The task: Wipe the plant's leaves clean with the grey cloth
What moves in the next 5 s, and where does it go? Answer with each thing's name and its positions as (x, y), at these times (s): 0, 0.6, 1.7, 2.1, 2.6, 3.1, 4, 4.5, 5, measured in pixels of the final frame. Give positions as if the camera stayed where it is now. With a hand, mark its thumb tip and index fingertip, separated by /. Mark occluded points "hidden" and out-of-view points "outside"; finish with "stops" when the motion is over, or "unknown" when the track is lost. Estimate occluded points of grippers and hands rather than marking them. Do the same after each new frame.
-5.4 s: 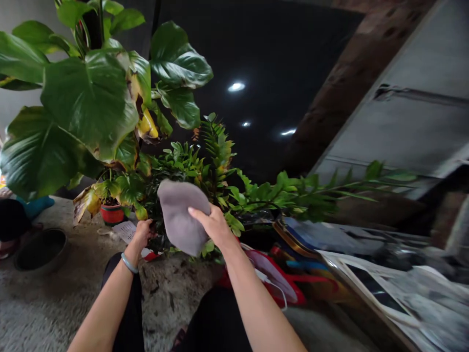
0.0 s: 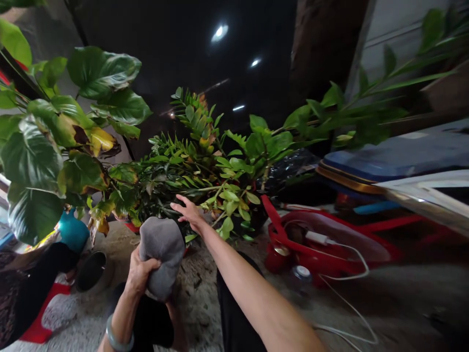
grey cloth: (163, 253) (150, 208) (152, 199) (168, 253) (166, 257) (170, 255) (140, 215) hidden hidden
left hand: (159, 262)/(156, 249) (152, 209)/(148, 206) (149, 193)/(152, 190) (165, 241)/(168, 237) (163, 239)/(167, 242) (170, 244)/(170, 246) (136, 213)/(138, 214) unknown
right hand: (171, 205)/(176, 197) (179, 215)/(178, 211) (183, 219)/(181, 214) (183, 219)/(182, 214) (186, 220)/(183, 215) (186, 220)/(188, 217) (183, 219)/(182, 214) stops

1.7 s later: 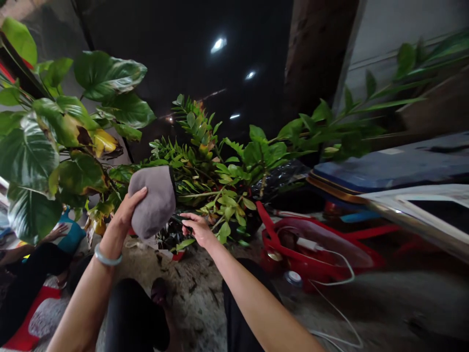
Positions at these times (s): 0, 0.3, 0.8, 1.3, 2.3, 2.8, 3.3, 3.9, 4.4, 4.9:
grey cloth: (153, 200) (168, 255) (166, 258) (170, 257) (140, 216) hidden hidden (159, 196) (160, 192) (139, 209)
left hand: (151, 194)/(153, 192) (165, 243)/(167, 239) (164, 240)/(166, 244) (170, 245)/(169, 248) (136, 215)/(138, 216) unknown

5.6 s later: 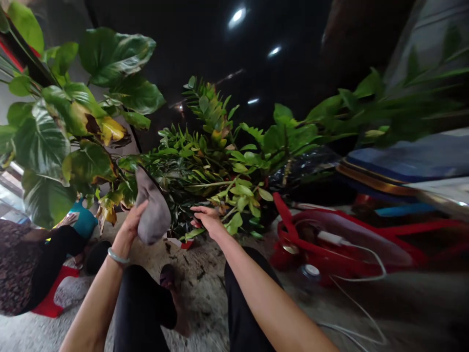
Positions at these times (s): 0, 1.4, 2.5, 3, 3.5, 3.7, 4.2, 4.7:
grey cloth: (152, 208) (152, 229) (147, 235) (155, 243) (160, 203) (161, 188) (156, 203) (153, 201)
left hand: (150, 203)/(152, 205) (146, 211)/(150, 208) (144, 218)/(148, 216) (156, 228)/(160, 228) unknown

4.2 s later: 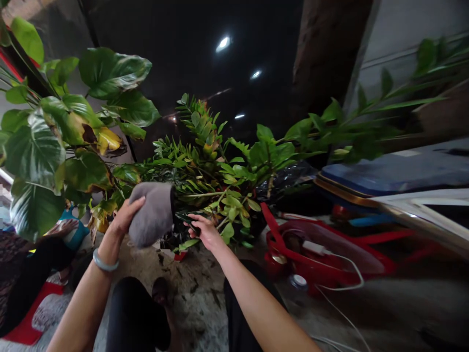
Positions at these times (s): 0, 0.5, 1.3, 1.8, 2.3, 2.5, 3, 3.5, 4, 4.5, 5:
grey cloth: (152, 213) (149, 211) (153, 242) (147, 230) (153, 239) (156, 244) (173, 259) (172, 261) (160, 255) (152, 250) (166, 212)
left hand: (149, 202)/(152, 202) (145, 202)/(149, 202) (152, 232)/(152, 235) (145, 220)/(144, 224) unknown

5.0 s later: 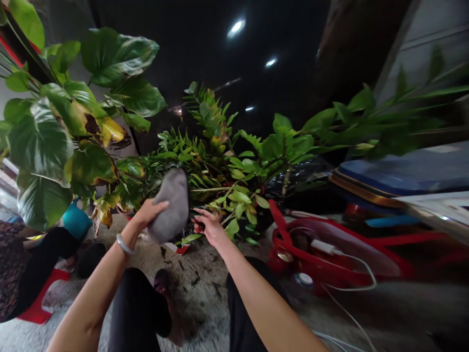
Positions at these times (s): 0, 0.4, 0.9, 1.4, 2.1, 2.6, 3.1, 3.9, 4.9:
grey cloth: (169, 206) (161, 179) (148, 203) (144, 232) (136, 199) (137, 209) (160, 196) (165, 196) (160, 187)
left hand: (168, 206)/(168, 207) (157, 179)/(160, 180) (145, 196)/(147, 198) (141, 217)/(143, 217) (133, 200)/(135, 202) (133, 200)/(136, 199) (156, 188)/(158, 189) (164, 194)/(164, 197) (157, 182)/(158, 184)

